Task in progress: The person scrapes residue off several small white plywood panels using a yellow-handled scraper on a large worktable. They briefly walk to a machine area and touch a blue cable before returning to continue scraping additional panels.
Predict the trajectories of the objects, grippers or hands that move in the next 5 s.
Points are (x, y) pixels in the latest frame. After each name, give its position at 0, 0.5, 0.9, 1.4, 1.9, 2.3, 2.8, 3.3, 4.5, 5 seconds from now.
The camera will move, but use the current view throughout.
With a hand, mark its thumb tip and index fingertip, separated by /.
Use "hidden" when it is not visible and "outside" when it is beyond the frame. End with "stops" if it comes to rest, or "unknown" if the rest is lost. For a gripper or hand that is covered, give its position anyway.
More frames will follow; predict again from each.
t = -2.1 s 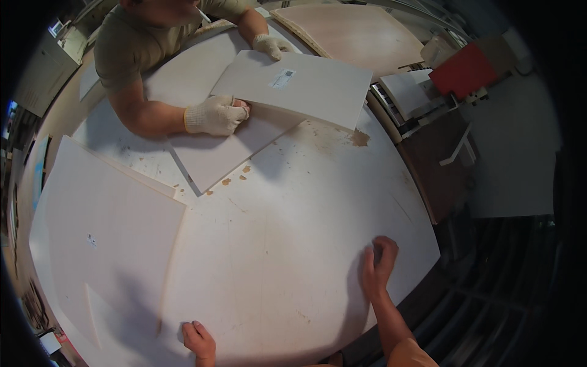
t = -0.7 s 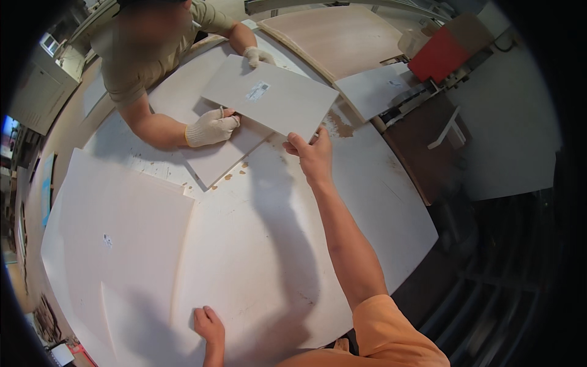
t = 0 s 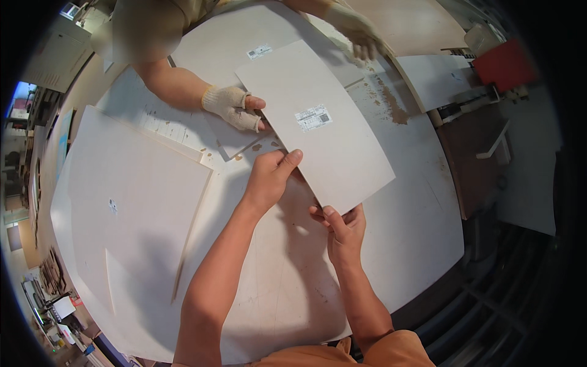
small white plywood panel: (316, 124) (327, 149) (320, 159) (316, 173) (318, 197) (314, 226) (309, 230) (307, 244) (305, 246) (303, 249)
large white plywood panel: (130, 204) (130, 204) (130, 204) (130, 204) (130, 204) (133, 200) (131, 198) (141, 180) (151, 179) (149, 182)
left hand: (299, 150)/(304, 164) (284, 151)/(291, 170) (278, 183)/(285, 192) (275, 208)/(276, 209) (256, 246)/(259, 249) (157, 275)/(165, 285) (156, 272)/(169, 276) (129, 239)/(141, 247) (116, 232)/(126, 241) (115, 236)/(124, 239)
right hand: (329, 205)/(336, 191) (356, 242)/(365, 216) (357, 255)/(365, 226) (356, 267)/(361, 235) (358, 280)/(360, 254) (349, 293)/(351, 278) (328, 304)/(329, 296) (323, 313)/(322, 314) (325, 313)/(323, 318) (323, 316)/(321, 322)

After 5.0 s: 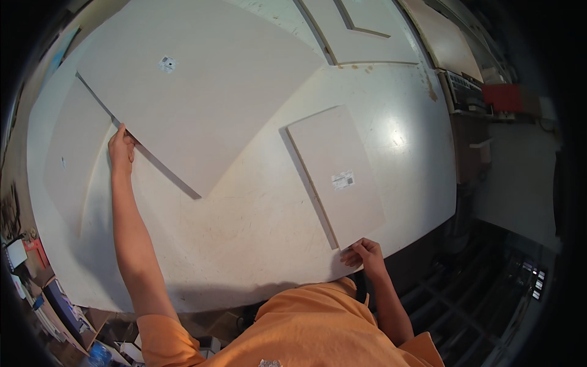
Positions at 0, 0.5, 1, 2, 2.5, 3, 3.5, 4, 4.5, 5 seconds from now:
small white plywood panel: (338, 177) (367, 209) stops
large white plywood panel: (185, 78) (185, 73) (187, 72) (186, 77) (184, 68) (239, 118) (259, 131) (262, 132) (261, 129) (267, 126)
yellow-handled scraper: hidden hidden hidden outside (402, 194) (372, 269) (343, 287) (339, 287) (295, 301) (179, 285)
left hand: (122, 122)/(132, 131) (128, 122)/(136, 133) (130, 122)/(139, 136) (135, 129)/(145, 139) (195, 165)/(206, 181) (286, 228)/(289, 229) (267, 230)/(274, 230) (263, 240)/(276, 234) (271, 256)/(280, 236) (274, 248)/(285, 231)
right hand: (354, 244)/(351, 251) (355, 157)/(359, 145) (246, 6)/outside outside/(311, 3) (387, 180)/(387, 170) (372, 254)/(375, 235) (372, 259)/(362, 252) (369, 258)/(357, 251) (340, 248)/(327, 240) (281, 222)/(265, 207)

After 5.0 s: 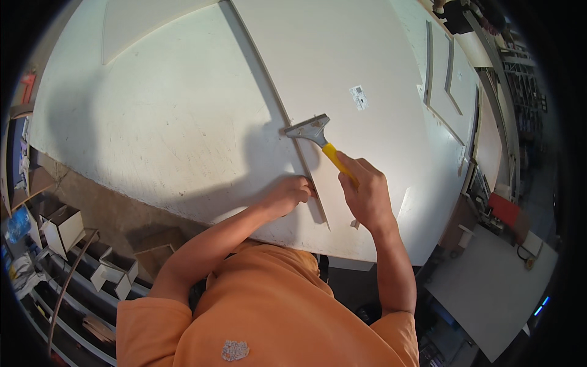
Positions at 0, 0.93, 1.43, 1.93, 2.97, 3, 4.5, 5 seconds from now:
large white plywood panel: (350, 103) (341, 60) (335, 64) (334, 69) (334, 69) (334, 69) hidden hidden
yellow-handled scraper: (325, 146) (261, 12) outside outside (407, 244) (407, 241) hidden hidden
left hand: (305, 196)/(320, 189) (301, 139)/(304, 142) (305, 137)/(303, 145) (264, 107)/(268, 113) (244, 147)/(244, 140) (240, 143)/(244, 130) (412, 327)/(412, 328) (428, 312)/(430, 309)
right hand: (345, 174)/(341, 154) (292, 35)/(290, 23) outside (278, 3)/outside (381, 237)/(390, 235) (381, 234)/(391, 232) (344, 309)/(342, 308) (417, 292)/(414, 291)

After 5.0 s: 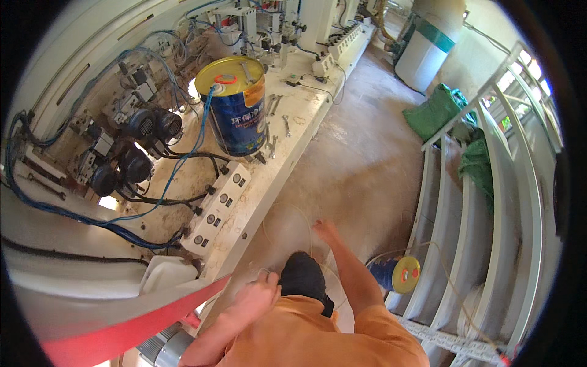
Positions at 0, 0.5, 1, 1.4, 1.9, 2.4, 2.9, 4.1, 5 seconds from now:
small silver wrench: (287, 126) (292, 116) (297, 107) (181, 41) (137, 53) (131, 58) (136, 53) (141, 53) (136, 53)
left hand: (278, 290)/(269, 283) (262, 234)/(257, 239) (258, 212)/(255, 217) (231, 214)/(230, 218) (231, 211)/(225, 218) (230, 199)/(226, 206) (232, 204)/(227, 210) (252, 208)/(246, 214) (245, 202)/(239, 208)
right hand: (315, 226)/(317, 226) (290, 141)/(293, 140) (298, 111)/(299, 116) (207, 45)/(204, 42) (140, 57)/(140, 54) (133, 61)/(132, 59) (142, 52)/(144, 50) (147, 53)/(146, 48) (146, 49)/(142, 48)

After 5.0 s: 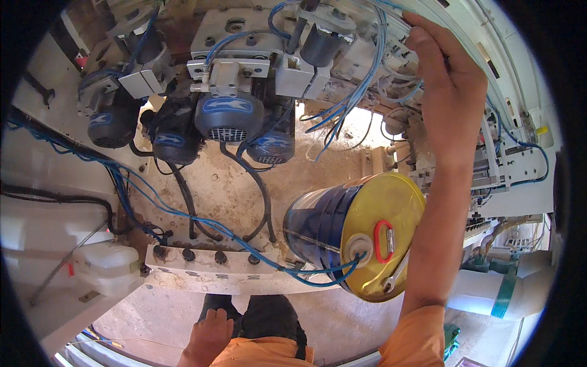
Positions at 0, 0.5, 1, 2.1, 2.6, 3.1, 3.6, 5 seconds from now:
left hand: (231, 323)/(221, 321) (232, 321)/(222, 320) (231, 323)/(222, 320) (225, 105)/(228, 72) (225, 106)/(230, 67) (224, 108)/(230, 68) (223, 111)/(229, 71) (227, 115)/(229, 86)
right hand: (415, 35)/(407, 19) (422, 3)/(411, 12) outside outside outside unknown

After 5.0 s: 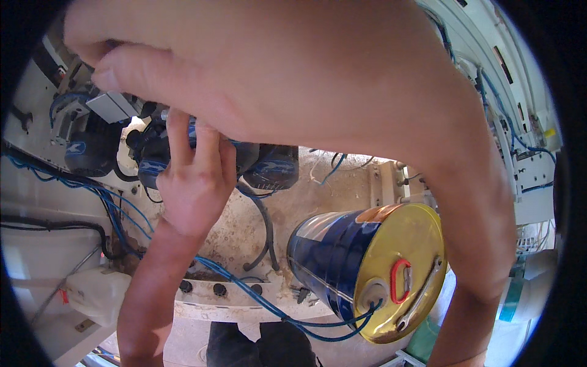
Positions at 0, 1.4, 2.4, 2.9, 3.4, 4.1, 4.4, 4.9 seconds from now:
small silver wrench: hidden hidden (440, 5) hidden hidden outside outside hidden
left hand: (215, 141)/(214, 104) (210, 137)/(209, 90) (211, 138)/(211, 89) (213, 134)/(213, 85) (214, 133)/(217, 86) (216, 140)/(213, 89) (221, 143)/(214, 90) (228, 144)/(226, 95)
right hand: (172, 25)/(207, 11) outside outside/(444, 27) unknown

